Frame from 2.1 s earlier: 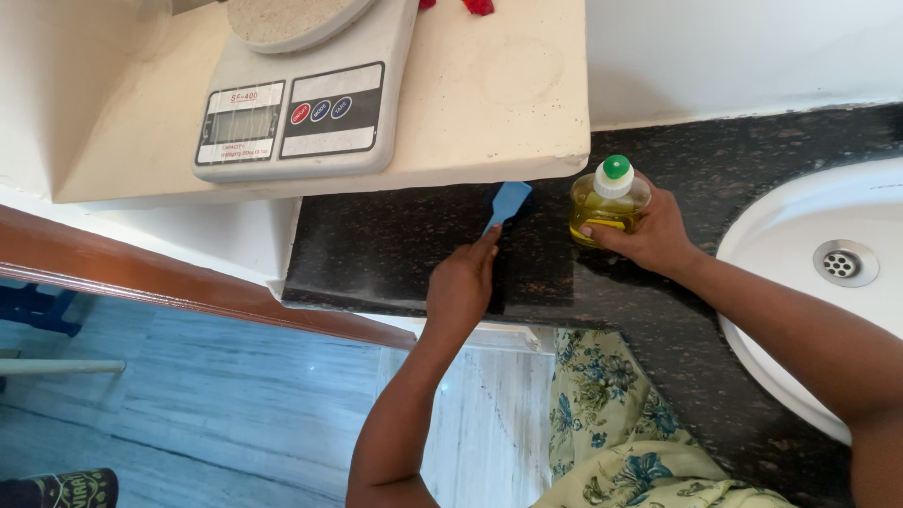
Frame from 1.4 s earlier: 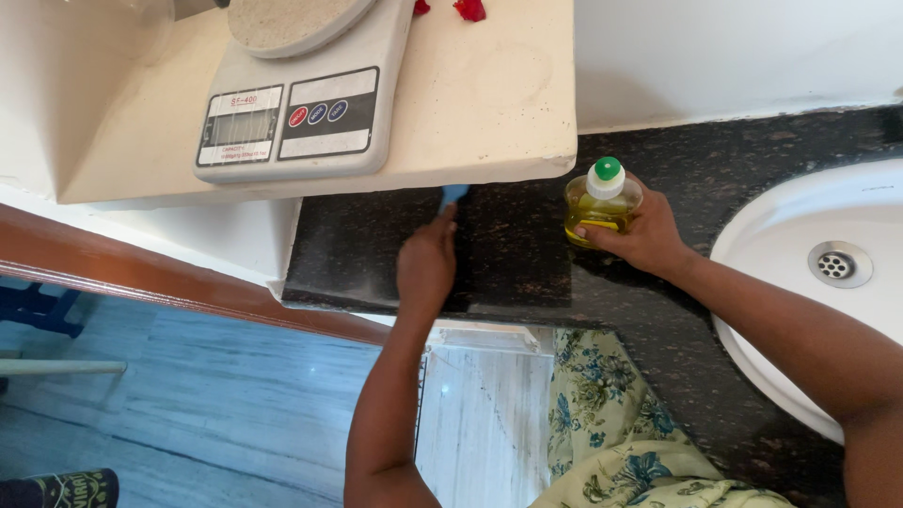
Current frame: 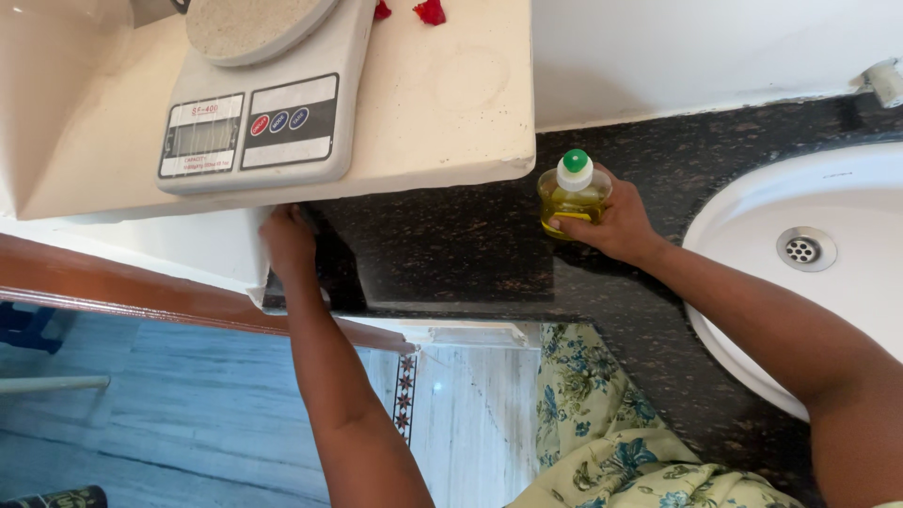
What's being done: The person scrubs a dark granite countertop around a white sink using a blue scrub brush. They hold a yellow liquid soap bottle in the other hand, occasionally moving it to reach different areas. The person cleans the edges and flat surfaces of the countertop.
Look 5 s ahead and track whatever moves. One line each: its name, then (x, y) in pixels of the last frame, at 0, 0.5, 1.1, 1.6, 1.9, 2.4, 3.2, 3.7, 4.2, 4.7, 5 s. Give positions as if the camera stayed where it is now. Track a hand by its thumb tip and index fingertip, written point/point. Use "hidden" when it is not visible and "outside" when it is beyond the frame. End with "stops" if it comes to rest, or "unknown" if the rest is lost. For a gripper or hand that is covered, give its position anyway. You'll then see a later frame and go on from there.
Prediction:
blue scrub brush: (473, 183) (492, 173) (493, 176) (495, 179) (393, 192) (676, 171) (744, 142) (438, 172) (623, 235) (373, 248) (601, 280)
yellow liquid soap bottle with green cap: (573, 199) (575, 203) (587, 192) (666, 229) (793, 273) (822, 286) (821, 297) (836, 270) (822, 274) (820, 270) (810, 271)
left hand: (295, 204)/(295, 201) (487, 207)/(490, 186) (355, 192)/(351, 178) (495, 209)/(496, 191) (405, 210)/(401, 196) (663, 208)/(667, 185) (738, 177)/(722, 146) (447, 197)/(429, 181) (610, 274)/(599, 239) (389, 269)/(370, 254) (587, 321)/(581, 280)
right hand: (555, 223)/(557, 180) (557, 227)/(563, 186) (566, 215)/(573, 172) (646, 264)/(646, 213) (766, 311)/(766, 253) (798, 321)/(801, 264) (790, 325)/(800, 274) (802, 302)/(814, 248) (795, 305)/(801, 250) (793, 301)/(802, 246) (783, 302)/(790, 248)

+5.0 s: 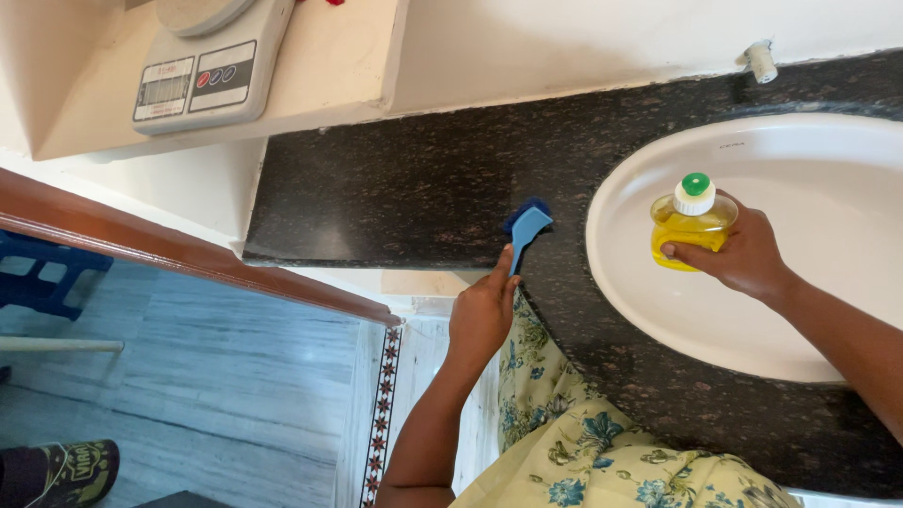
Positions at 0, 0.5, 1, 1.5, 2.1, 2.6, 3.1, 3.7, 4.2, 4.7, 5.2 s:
blue scrub brush: (521, 237) (342, 208) (401, 227) (350, 240) (293, 242) (247, 244) (364, 260) (278, 263) (327, 243) (438, 242) (305, 214)
yellow liquid soap bottle with green cap: (690, 226) (678, 234) (650, 231) (492, 188) (503, 194) (504, 192) (517, 186) (511, 183) (540, 214) (551, 215) (546, 233)
left hand: (510, 274)/(502, 237) (351, 225)/(337, 215) (404, 261)/(391, 233) (346, 268)/(337, 249) (277, 162)/(268, 160) (252, 265)/(241, 249) (370, 291)/(359, 269) (294, 286)/(276, 270) (336, 269)/(323, 251) (431, 281)/(424, 254) (319, 234)/(304, 220)
right hand: (668, 254)/(677, 208) (660, 260)/(670, 213) (632, 262)/(638, 216) (482, 212)/(478, 180) (493, 217)/(488, 185) (495, 216)/(491, 184) (505, 209)/(505, 178) (500, 206)/(500, 176) (530, 241)/(523, 209) (539, 240)/(534, 206) (535, 256)/(529, 224)

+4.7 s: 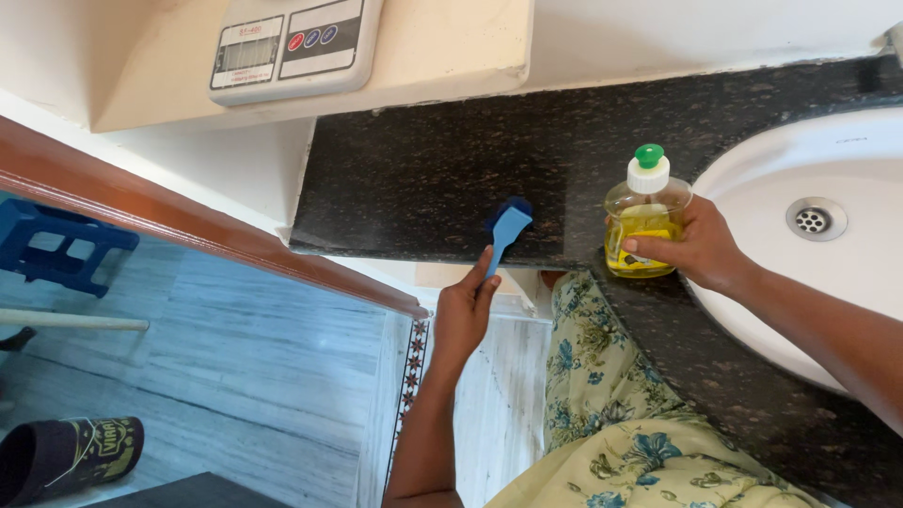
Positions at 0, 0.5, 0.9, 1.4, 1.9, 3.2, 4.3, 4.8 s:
blue scrub brush: (502, 238) (358, 200) (449, 208) (413, 179) (319, 172) (516, 172) (418, 150) (481, 183)
yellow liquid soap bottle with green cap: (645, 219) (635, 239) (640, 244) (639, 246) (636, 244) (640, 230) (637, 226) (645, 219)
left hand: (493, 280)/(486, 250) (372, 222)/(356, 206) (446, 236)/(437, 211) (416, 206)/(404, 186) (331, 185)/(316, 173) (500, 197)/(496, 171) (435, 168)/(419, 152) (486, 213)/(473, 188)
right hand: (630, 247)/(623, 207) (622, 263)/(615, 226) (627, 268)/(618, 229) (625, 274)/(614, 235) (621, 273)/(613, 233) (618, 258)/(620, 217) (627, 258)/(626, 218) (634, 252)/(633, 208)

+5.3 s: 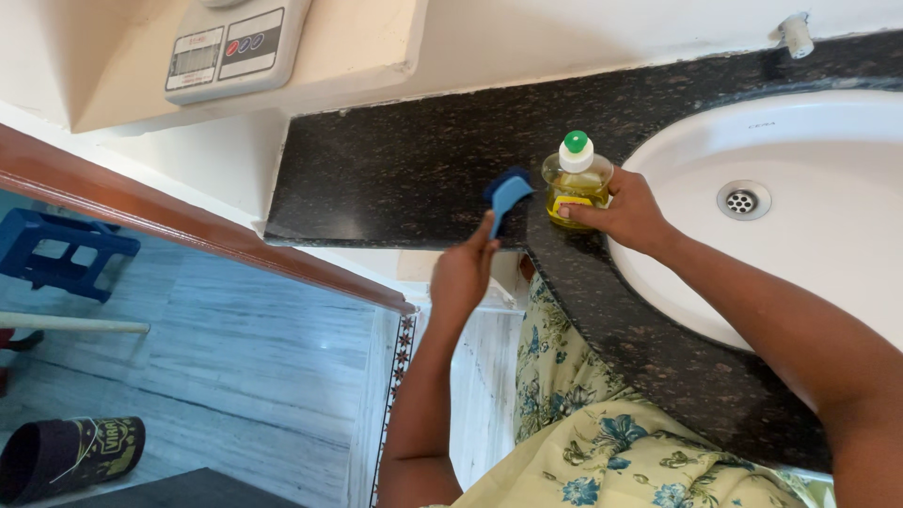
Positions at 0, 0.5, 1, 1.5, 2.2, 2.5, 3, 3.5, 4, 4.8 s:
blue scrub brush: (501, 206) (504, 223) (488, 232) (476, 242) (563, 283) (480, 214) (493, 184) (529, 172) (511, 140) (582, 172)
yellow liquid soap bottle with green cap: (576, 185) (579, 179) (582, 178) (581, 178) (605, 145) (645, 160) (679, 175) (690, 176) (698, 174) (698, 169)
left hand: (492, 244)/(487, 211) (494, 261)/(488, 228) (485, 274)/(479, 246) (473, 283)/(463, 258) (544, 320)/(543, 284) (483, 250)/(473, 219) (496, 219)/(489, 186) (523, 207)/(518, 175) (509, 172)/(501, 145) (562, 210)/(564, 181)
right hand: (565, 215)/(569, 183) (566, 209)/(567, 175) (568, 208)/(572, 177) (569, 208)/(573, 178) (587, 180)/(592, 144) (628, 198)/(634, 160) (663, 212)/(671, 176) (671, 208)/(683, 172) (675, 204)/(692, 174) (675, 199)/(692, 171)

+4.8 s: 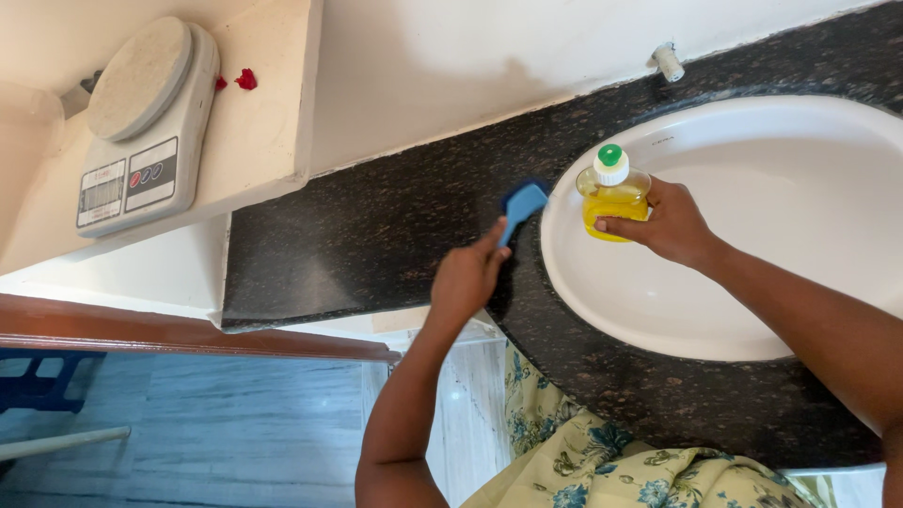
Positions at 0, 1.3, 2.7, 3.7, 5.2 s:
blue scrub brush: (514, 216) (501, 179) (583, 134) (548, 172) (532, 211)
yellow liquid soap bottle with green cap: (614, 196) (616, 194) (720, 168) (735, 166) (707, 173)
left hand: (503, 254)/(500, 226) (499, 211)/(489, 186) (581, 169)/(569, 144) (542, 203)/(535, 172) (517, 246)/(522, 215)
right hand: (599, 228)/(611, 197) (602, 224)/(615, 190) (698, 196)/(716, 165) (713, 194)/(732, 163) (692, 204)/(709, 169)

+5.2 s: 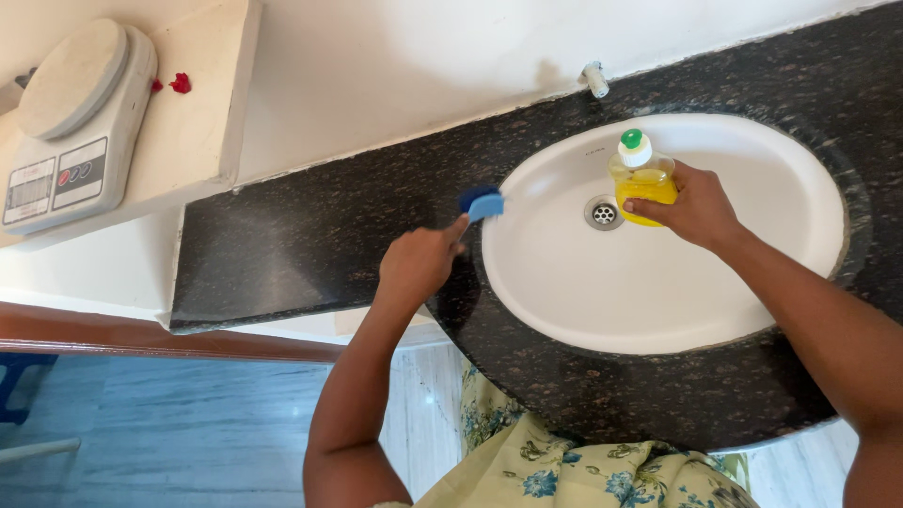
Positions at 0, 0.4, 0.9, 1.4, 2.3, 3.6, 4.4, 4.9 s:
blue scrub brush: (476, 213) (566, 145) (470, 302) (410, 262) (438, 328) (417, 302) (438, 306) (380, 313)
yellow liquid soap bottle with green cap: (642, 181) (651, 176) (648, 173) (638, 179) (638, 177) (647, 167) (667, 168) (690, 158)
left hand: (461, 247)/(467, 217) (532, 176)/(552, 147) (455, 336)/(461, 300) (410, 295)/(400, 266) (435, 370)/(428, 338) (421, 340)/(413, 318) (446, 338)/(434, 319) (406, 336)/(413, 344)
right hand: (628, 209)/(645, 177) (635, 204)/(657, 174) (631, 202)/(653, 169) (624, 211)/(646, 176) (625, 203)/(647, 165) (634, 196)/(657, 160) (653, 196)/(669, 164) (658, 186)/(669, 163)

